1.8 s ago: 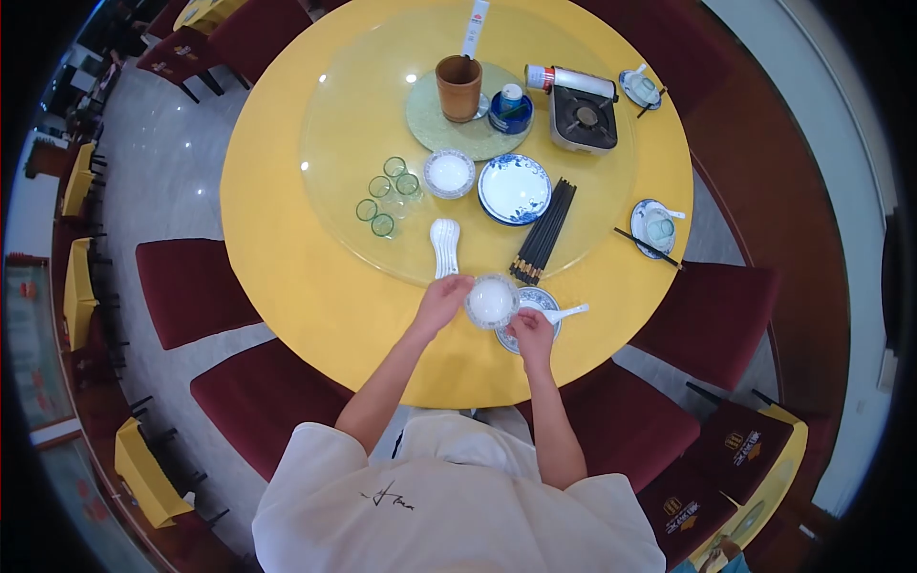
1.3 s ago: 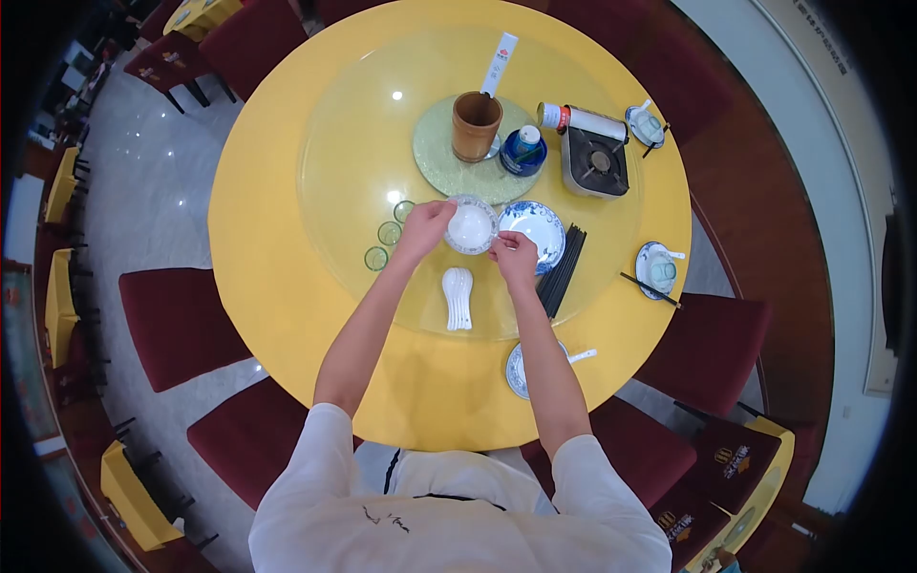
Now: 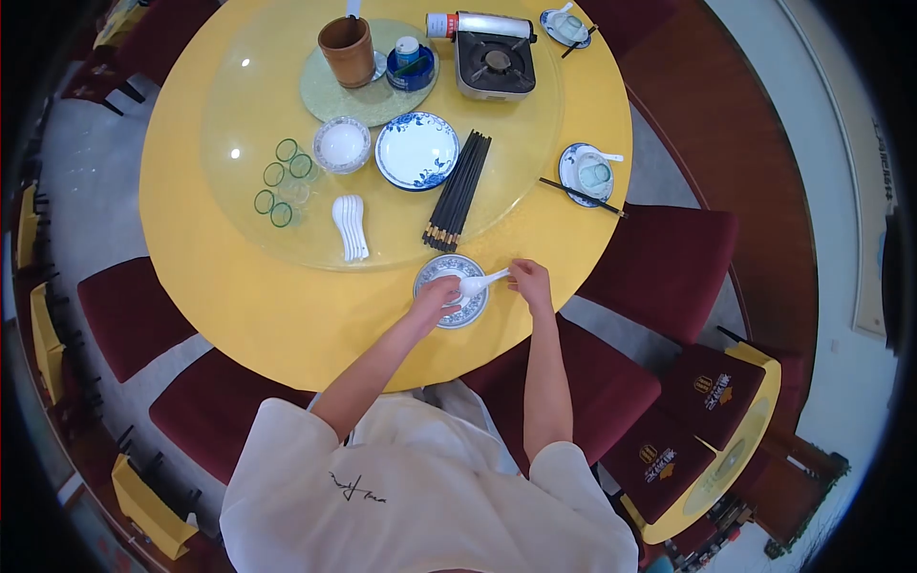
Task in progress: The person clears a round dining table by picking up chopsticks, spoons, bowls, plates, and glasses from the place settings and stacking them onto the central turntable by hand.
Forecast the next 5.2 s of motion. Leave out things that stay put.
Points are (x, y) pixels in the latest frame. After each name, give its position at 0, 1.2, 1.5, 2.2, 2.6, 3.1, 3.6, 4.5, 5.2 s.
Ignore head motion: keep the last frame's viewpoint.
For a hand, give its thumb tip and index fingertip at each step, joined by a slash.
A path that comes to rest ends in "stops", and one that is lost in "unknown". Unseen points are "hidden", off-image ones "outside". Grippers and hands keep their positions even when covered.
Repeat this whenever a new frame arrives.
left hand: (456, 281)/(459, 279) (329, 233)/(317, 219) (330, 217)/(320, 201) (331, 216)/(321, 200) (323, 223)/(312, 206) (420, 287)/(414, 272) (397, 236)/(397, 223) (389, 121)/(390, 113) (404, 120)/(401, 110)
right hand: (513, 265)/(513, 263) (330, 275)/(337, 262) (330, 254)/(338, 246) (340, 254)/(346, 251) (452, 285)/(458, 281) (478, 292)/(488, 284) (468, 258)/(474, 247) (445, 165)/(455, 157) (450, 167)/(460, 163)

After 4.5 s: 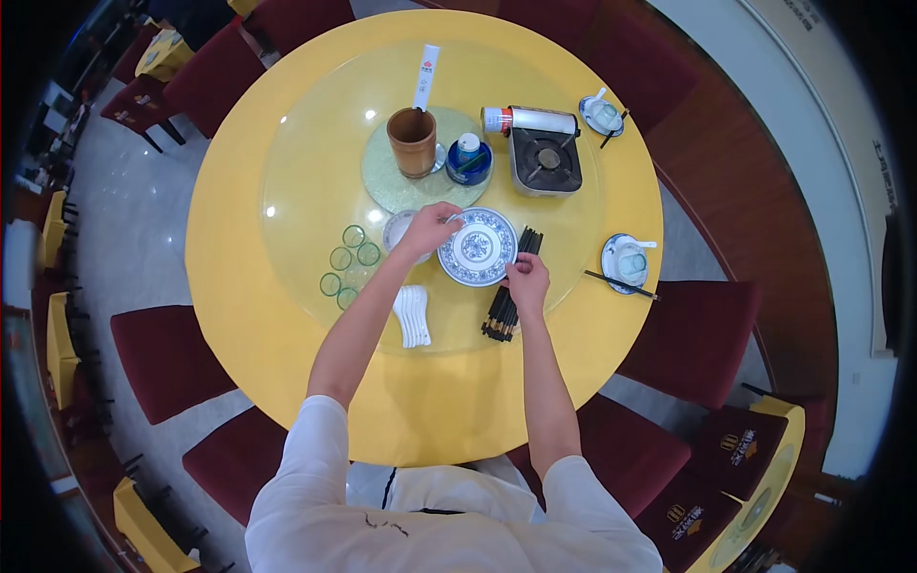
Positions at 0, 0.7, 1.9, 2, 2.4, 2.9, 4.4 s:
left hand: (461, 223)/(459, 214) (473, 222)/(469, 210) (445, 479)/(437, 472) (463, 487)/(457, 476) (471, 424)/(459, 397) (465, 388)/(455, 362) (583, 442)/(576, 435)
right hand: (507, 264)/(516, 256) (510, 265)/(518, 260) (494, 514)/(495, 507) (505, 529)/(506, 522) (527, 540)/(529, 532) (544, 551)/(543, 550) (658, 502)/(656, 502)

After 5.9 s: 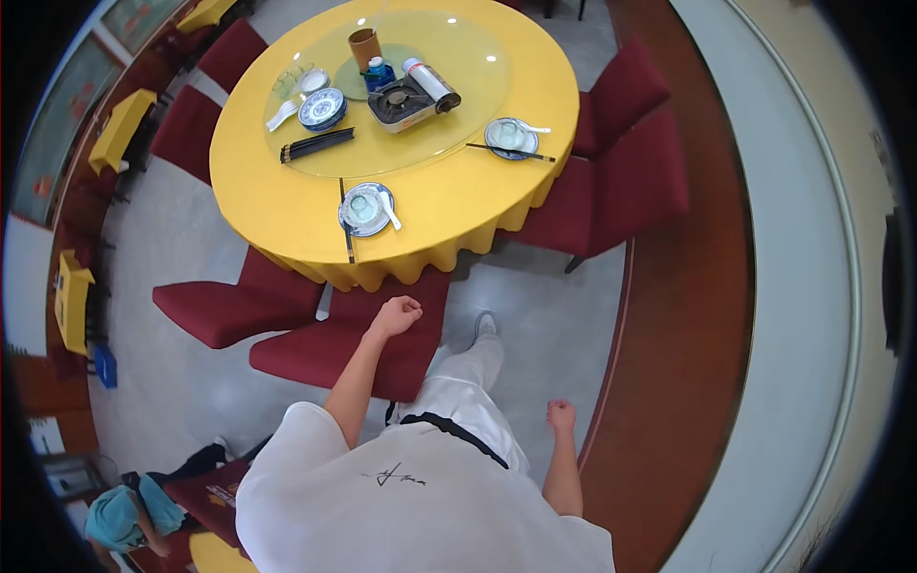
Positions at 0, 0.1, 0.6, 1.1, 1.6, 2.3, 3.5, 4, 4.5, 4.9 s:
left hand: (421, 312)/(418, 308) (428, 301)/(425, 299) (437, 285)/(431, 285) (444, 290)/(441, 293) (394, 209)/(390, 214) (417, 168)/(393, 161) (410, 170)/(393, 161) (383, 172)/(379, 161) (340, 204)/(335, 197) (358, 199)/(350, 189)
right hand: (551, 403)/(549, 404) (564, 373)/(562, 374) (523, 223)/(523, 215) (425, 176)/(402, 157) (430, 170)/(410, 156) (428, 166)/(417, 147) (436, 163)/(425, 147) (432, 171)/(417, 154) (444, 163)/(434, 146) (423, 180)/(412, 160)

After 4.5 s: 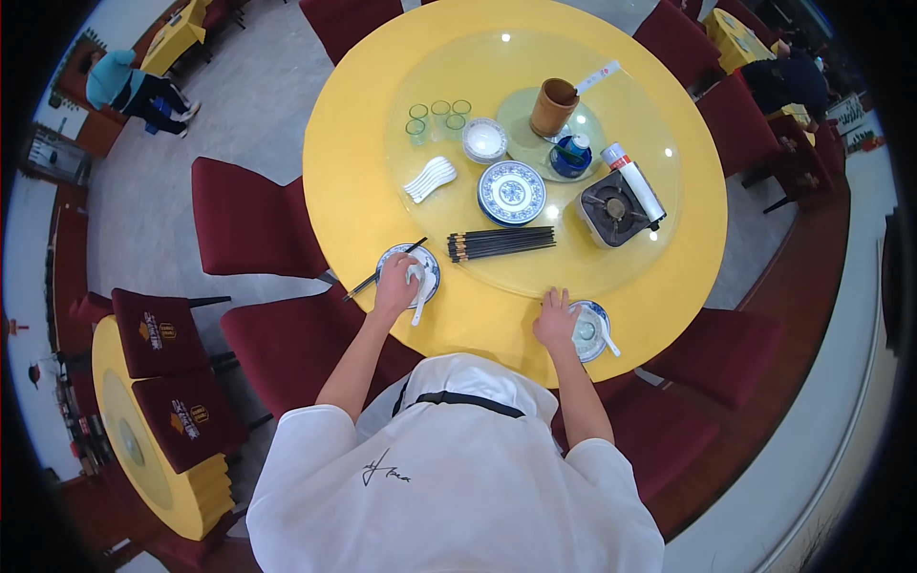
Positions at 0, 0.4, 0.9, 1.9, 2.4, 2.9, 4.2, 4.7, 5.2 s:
left hand: (413, 276)/(414, 262) (436, 280)/(438, 258) (453, 297)/(458, 274) (460, 303)/(466, 285) (464, 312)/(469, 290) (373, 295)/(373, 288) (325, 301)/(328, 298) (405, 311)/(409, 307) (542, 335)/(542, 329)
right hand: (542, 321)/(552, 291) (509, 317)/(520, 286) (527, 318)/(537, 292) (492, 321)/(501, 297) (495, 319)/(506, 298) (439, 293)/(445, 280) (393, 247)/(396, 247) (465, 283)/(461, 283) (574, 306)/(570, 310)

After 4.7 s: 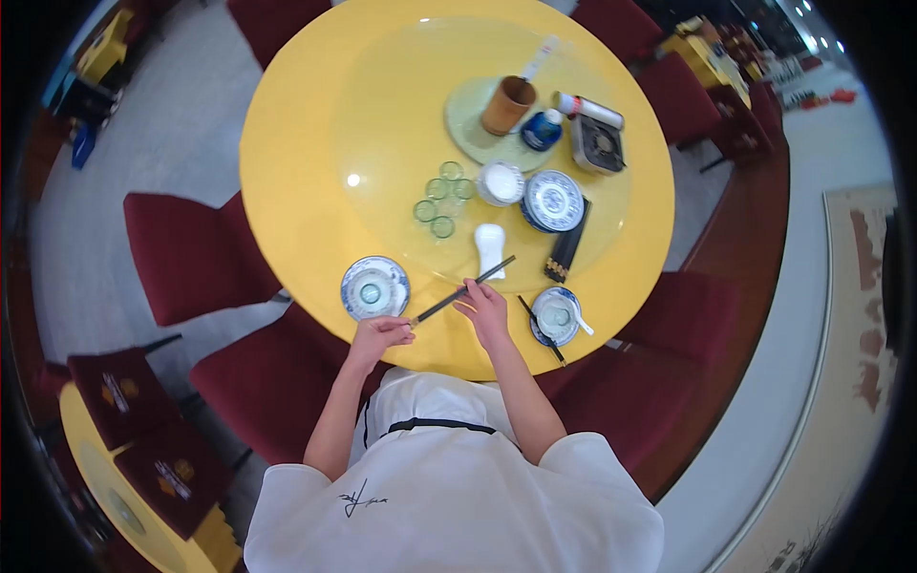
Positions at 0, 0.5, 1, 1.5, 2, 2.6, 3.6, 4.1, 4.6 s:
left hand: (405, 328)/(408, 322) (557, 325)/(553, 319) (578, 286)/(567, 260) (574, 276)/(567, 242) (576, 273)/(572, 240) (568, 281)/(569, 249) stops
right hand: (472, 282)/(465, 283) (582, 289)/(578, 293) (575, 244)/(576, 252) (578, 236)/(582, 242) (585, 233)/(589, 225) (582, 236)/(593, 221) (578, 259)/(583, 245) stops

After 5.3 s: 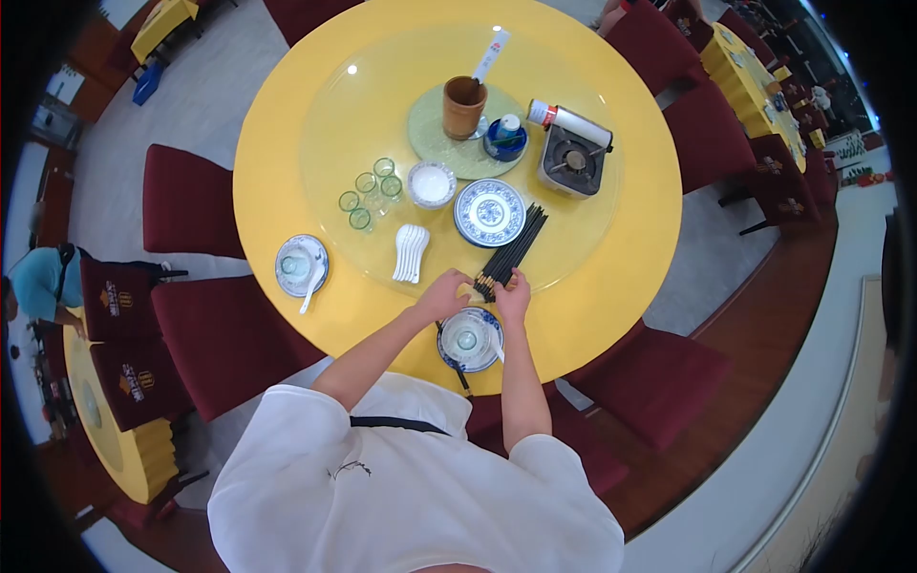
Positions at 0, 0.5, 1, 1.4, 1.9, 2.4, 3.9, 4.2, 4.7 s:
left hand: (468, 296)/(471, 281) (359, 321)/(358, 316) (274, 282)/(271, 278) (287, 271)/(279, 252) (278, 261)/(288, 252) (322, 228)/(325, 216) (291, 211)/(300, 210) (265, 253)/(268, 252) (267, 257)/(278, 263)
right hand: (497, 284)/(513, 270) (496, 284)/(512, 271) (370, 286)/(369, 280) (305, 291)/(311, 282) (281, 260)/(296, 244) (345, 234)/(363, 215) (346, 212)/(363, 189) (344, 238)/(355, 229) (310, 264)/(314, 255)

